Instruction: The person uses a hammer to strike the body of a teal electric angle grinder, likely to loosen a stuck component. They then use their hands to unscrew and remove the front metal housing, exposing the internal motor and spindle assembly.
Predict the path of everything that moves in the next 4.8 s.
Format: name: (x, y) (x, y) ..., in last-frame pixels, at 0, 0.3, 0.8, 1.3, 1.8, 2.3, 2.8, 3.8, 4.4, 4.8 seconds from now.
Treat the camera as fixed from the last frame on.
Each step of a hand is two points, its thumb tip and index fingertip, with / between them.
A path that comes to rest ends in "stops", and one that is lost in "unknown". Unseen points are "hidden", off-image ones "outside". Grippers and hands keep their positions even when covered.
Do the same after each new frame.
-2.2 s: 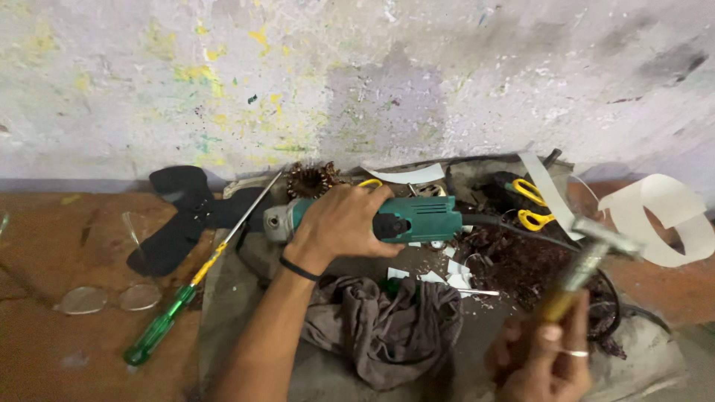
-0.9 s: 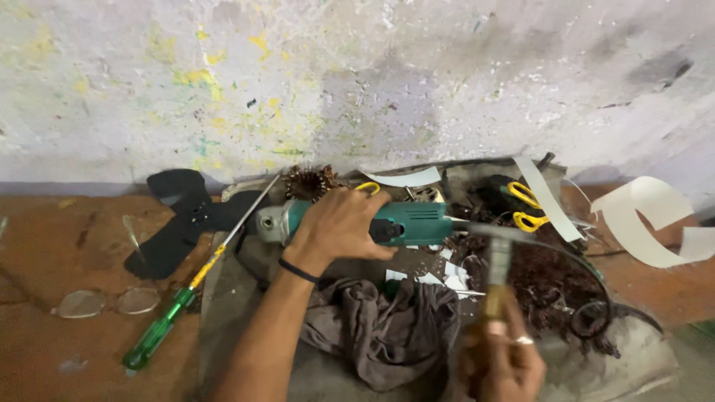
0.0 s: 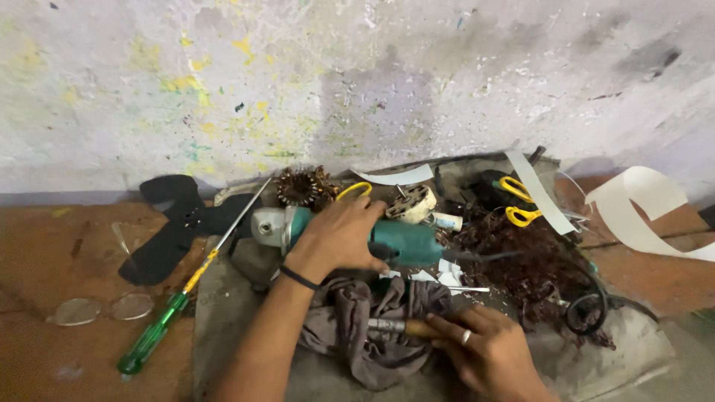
teal electric angle grinder: (347, 237) (344, 241) (361, 232) (353, 242) (353, 243) (356, 244) (353, 242) (354, 242) (359, 240) (355, 226)
left hand: (388, 269)/(382, 200) (367, 276)/(357, 244) (391, 264)/(394, 210) (369, 275)/(384, 213) (370, 276)/(377, 218) (370, 277)/(377, 213) (367, 277)/(376, 207) (393, 277)/(378, 241) (372, 267)/(396, 230) (376, 258)/(385, 207)
right hand: (444, 345)/(431, 315) (441, 295)/(436, 268) (421, 263)/(431, 211) (413, 280)/(399, 228) (392, 250)/(392, 232) (422, 234)/(397, 222) (389, 251)/(382, 236) (406, 241)/(410, 222) (420, 271)/(424, 233) (420, 231)/(437, 201)

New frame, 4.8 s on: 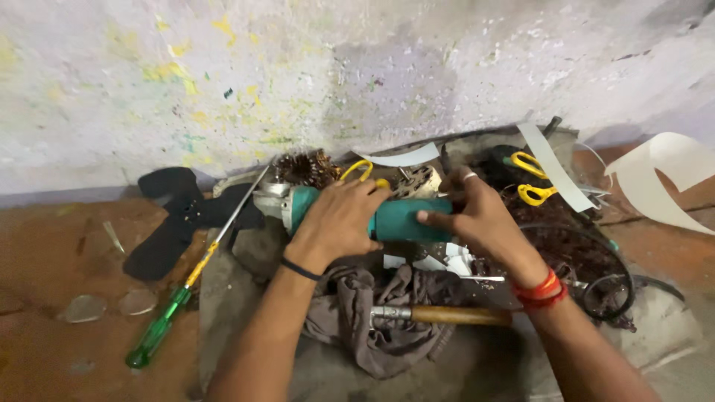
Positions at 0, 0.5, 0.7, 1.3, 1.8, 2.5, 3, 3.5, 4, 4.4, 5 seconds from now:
teal electric angle grinder: (355, 214) (352, 211) (362, 214) (367, 203) (365, 204) (359, 202) (360, 202) (358, 203) stops
wooden-handled hammer: (432, 314) (432, 314) (433, 316) (499, 311) (554, 281) (519, 275) (482, 284) (496, 283) (491, 283) (527, 290) (528, 252)
left hand: (378, 246)/(387, 193) (382, 235)/(385, 184) (393, 241)/(384, 186) (400, 228)/(386, 161) (395, 226)/(379, 148) (394, 223)/(371, 148) (396, 224)/(373, 154) stops
right hand: (423, 217)/(443, 184) (470, 246)/(484, 228) (446, 346)/(433, 301) (508, 311)/(506, 305) (526, 294)/(563, 248) (508, 297)/(539, 248) (481, 305)/(510, 258) (495, 298)/(523, 260) (488, 304)/(517, 261) (501, 301)/(542, 263) (513, 275)/(538, 231)

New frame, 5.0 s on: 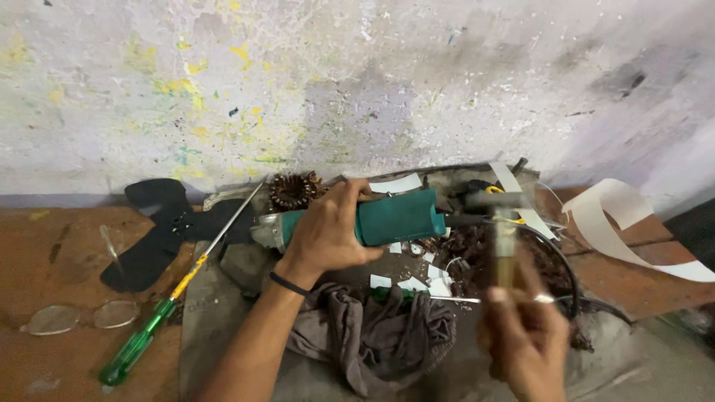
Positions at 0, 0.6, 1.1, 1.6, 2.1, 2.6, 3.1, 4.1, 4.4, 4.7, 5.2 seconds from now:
teal electric angle grinder: (352, 224) (351, 223) (347, 222) (341, 222) (347, 227) (346, 230) (332, 254) (332, 269) (331, 270) (331, 265) (331, 257)
wooden-handled hammer: (505, 274) (530, 279) (518, 280) (491, 281) (414, 336) stops
left hand: (383, 244)/(370, 182) (382, 245)/(370, 187) (379, 243)/(367, 185) (374, 243)/(362, 186) (383, 245)/(372, 197) (373, 240)/(371, 194) (374, 270)/(358, 238) (363, 262)/(369, 229) (349, 291)/(366, 238) (347, 287)/(350, 247) (344, 275)/(340, 256)
right hand: (492, 294)/(512, 256) (497, 294)/(513, 258) (486, 290)/(491, 270) (471, 302)/(494, 261) (422, 348)/(411, 316) (397, 246)/(412, 193) (400, 265)/(403, 226) (396, 295)/(381, 241) (368, 298)/(378, 244) (368, 285)/(375, 240) (373, 264)/(372, 232)

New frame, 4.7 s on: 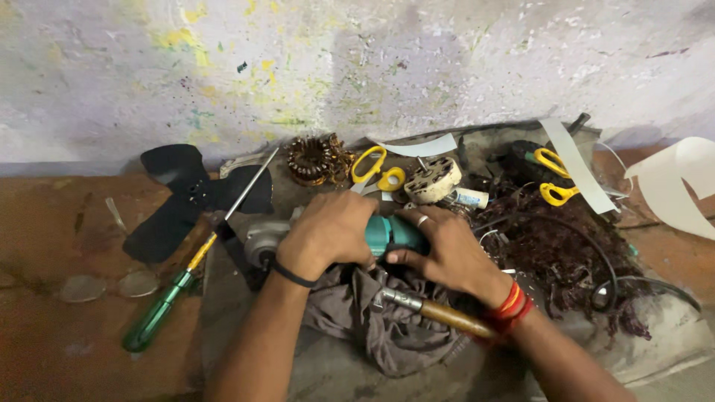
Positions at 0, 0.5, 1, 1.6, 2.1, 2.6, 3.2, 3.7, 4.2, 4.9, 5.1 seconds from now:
teal electric angle grinder: (349, 239) (348, 230) (353, 240) (363, 218) (362, 214) (361, 215) stops
wooden-handled hammer: (439, 313) (439, 313) (439, 313) (438, 315) (488, 326) (534, 270) (539, 259) (518, 255) (554, 247) (505, 253) (550, 245)
left hand: (366, 263)/(370, 219) (363, 249)/(358, 229) (384, 255)/(373, 231) (395, 243)/(393, 190) (394, 240)/(397, 179) (397, 242)/(401, 169) (390, 244)/(396, 173) (393, 242)/(396, 175) (392, 245)/(383, 170) (390, 239)/(375, 163) (393, 239)/(377, 164)
right hand: (389, 261)/(397, 212) (395, 238)/(395, 202) (429, 189)/(419, 203) (467, 336)/(460, 297) (514, 358)/(513, 330) (528, 306)/(549, 263) (533, 293)/(551, 254) (510, 287)/(526, 252) (549, 281)/(563, 240) (503, 287)/(512, 252) (541, 279)/(560, 242)

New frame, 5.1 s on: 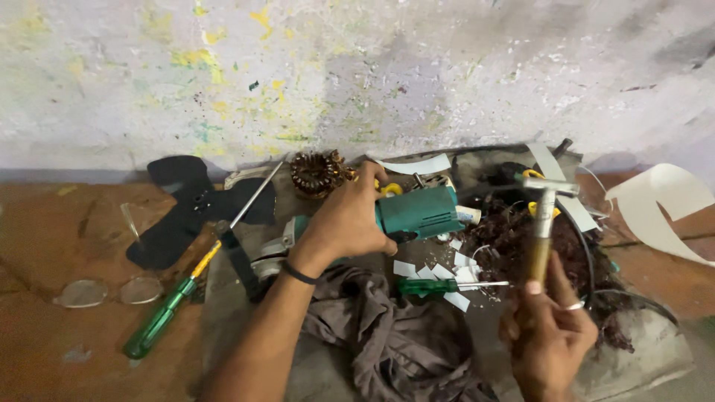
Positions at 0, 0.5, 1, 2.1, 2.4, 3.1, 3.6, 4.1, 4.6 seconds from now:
teal electric angle grinder: (362, 227) (357, 229) (359, 230) (406, 215) (384, 194) (418, 205) (401, 208) (397, 210) (394, 209)
wooden-handled hammer: (538, 257) (528, 252) (527, 256) (493, 283) (474, 273) (448, 277) (498, 275) (613, 212) (649, 188)
left hand: (396, 249)/(382, 178) (392, 250)/(378, 175) (392, 251)/(380, 178) (412, 250)/(404, 147) (382, 200)/(387, 145) (405, 196)/(440, 152) (402, 222)/(428, 163) (377, 217)/(414, 166) (375, 213)/(419, 172)
right hand: (532, 287)/(548, 254) (529, 282)/(536, 248) (529, 282)/(534, 251) (486, 308)/(509, 284) (460, 301)/(485, 271) (446, 304)/(463, 280) (499, 315)/(519, 272) (616, 275)/(632, 213) (631, 261)/(645, 192)

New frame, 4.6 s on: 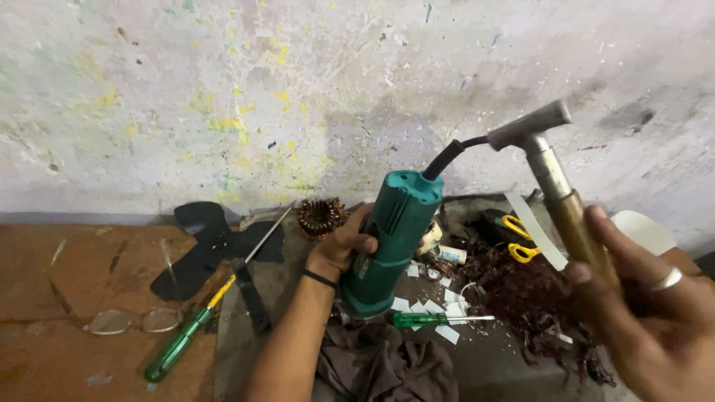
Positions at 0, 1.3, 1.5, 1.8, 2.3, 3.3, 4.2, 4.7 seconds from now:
wooden-handled hammer: (574, 226) (583, 220) (555, 235) (540, 234) (520, 185) (514, 192) (566, 245) (543, 270)
left hand: (374, 247)/(409, 215) (373, 244)/(406, 213) (374, 249)/(406, 217) (379, 252)/(402, 209) (383, 261)/(414, 213) stops
right hand: (568, 281)/(573, 228) (573, 277)/(578, 223) (565, 280)/(572, 234) (560, 282)/(555, 231) (529, 237)/(526, 194) (533, 236)/(530, 202) (601, 292)/(604, 248) (581, 317)/(581, 282)

